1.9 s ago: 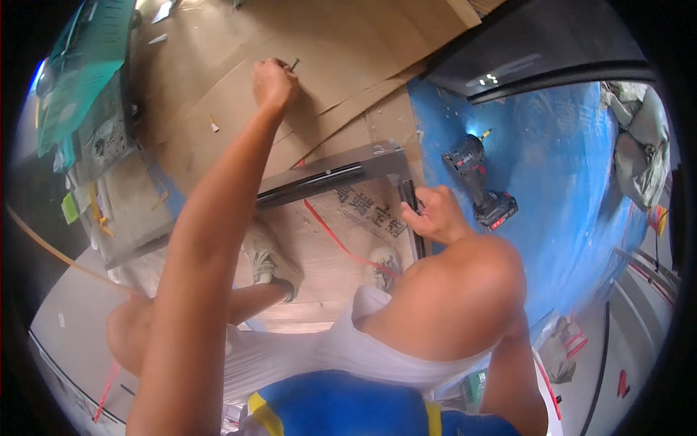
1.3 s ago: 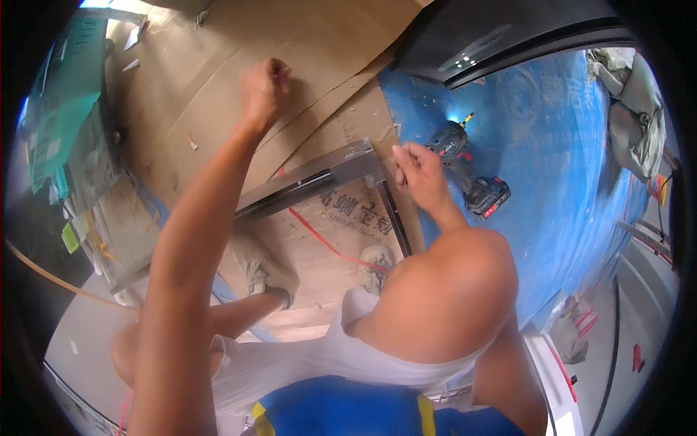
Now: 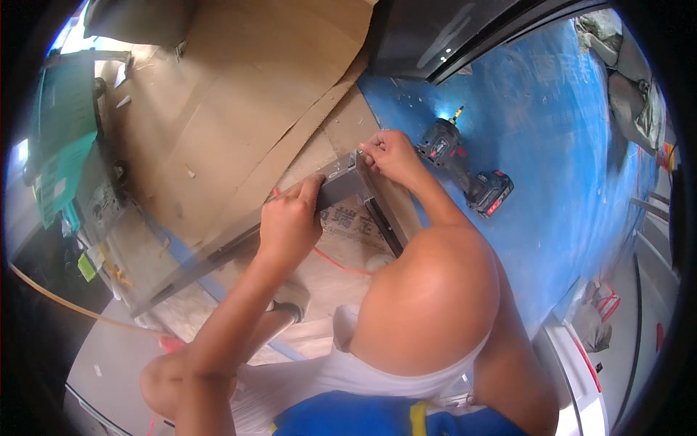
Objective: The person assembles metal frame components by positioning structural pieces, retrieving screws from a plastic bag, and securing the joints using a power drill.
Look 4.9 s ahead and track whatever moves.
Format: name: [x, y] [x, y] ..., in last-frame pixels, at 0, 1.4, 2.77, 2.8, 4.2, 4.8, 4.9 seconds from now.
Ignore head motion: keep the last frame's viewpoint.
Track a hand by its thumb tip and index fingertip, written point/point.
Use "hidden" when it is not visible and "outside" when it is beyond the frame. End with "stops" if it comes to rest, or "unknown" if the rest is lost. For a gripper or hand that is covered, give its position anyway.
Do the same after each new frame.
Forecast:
cordless power drill: [460, 169] [460, 169] [439, 170] [440, 170] [435, 168] stops
right hand: [362, 146]/[367, 155] [363, 148]/[373, 163] [419, 161]/[414, 167] [418, 160]/[414, 167] [408, 158]/[415, 167] [406, 161]/[415, 165] unknown

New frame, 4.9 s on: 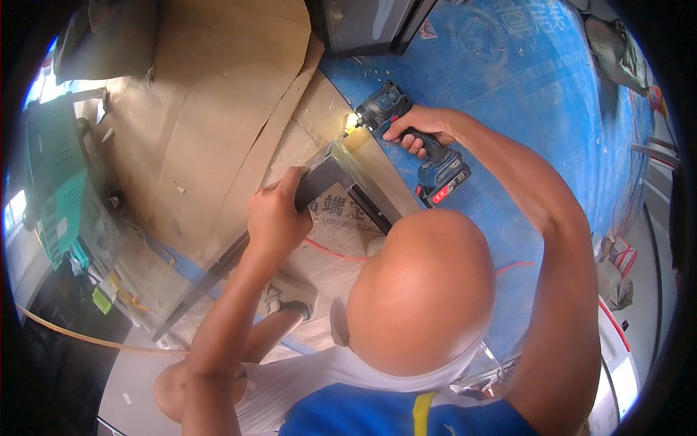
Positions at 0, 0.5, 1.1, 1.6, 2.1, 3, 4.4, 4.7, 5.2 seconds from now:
cordless power drill: [416, 140] [414, 140] [412, 140] [410, 142] [410, 142] [409, 141] [349, 94] [199, 146] [197, 181]
dark gray metal frame: [307, 189] [307, 189] [308, 190] [309, 189] [308, 190] [308, 189] [299, 201] [294, 195] [289, 195]
left hand: [299, 204]/[303, 174] [299, 206]/[303, 175] [299, 205]/[305, 175] [301, 205]/[305, 174] [300, 205]/[305, 174] [301, 204]/[305, 171] [329, 216]/[308, 168] [295, 220]/[270, 186] [290, 202]/[284, 187]

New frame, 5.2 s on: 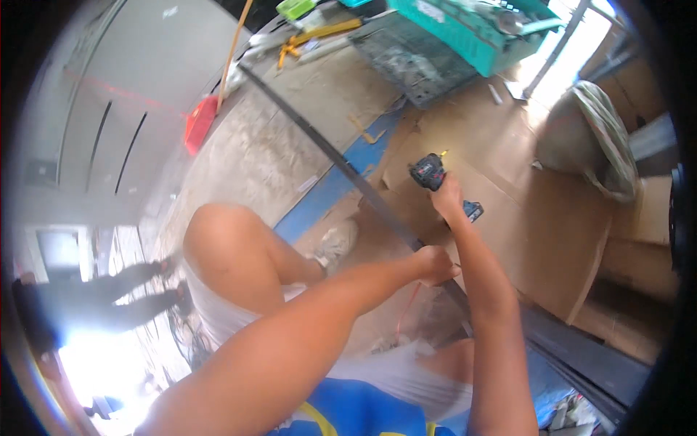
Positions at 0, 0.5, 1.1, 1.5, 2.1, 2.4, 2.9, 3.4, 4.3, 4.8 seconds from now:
dark gray metal frame: [441, 278] [443, 254] [439, 279] [440, 266] [425, 224] [466, 236] [486, 273] [485, 302] [490, 300] [490, 300]
left hand: [437, 279]/[445, 273] [444, 281]/[454, 274] [347, 185]/[359, 172] [352, 181]/[366, 176] [352, 163]/[364, 158] [378, 167]/[395, 158] [409, 194]/[429, 184] [429, 224]/[446, 219] [538, 307]/[569, 290] unknown
right hand: [429, 193]/[442, 177] [441, 204]/[448, 183] [497, 305]/[503, 307] [385, 384]/[386, 383] [357, 385]/[358, 383] [386, 391]/[388, 388] [400, 403]/[400, 407] [399, 419]/[399, 421] [620, 392]/[613, 384] unknown

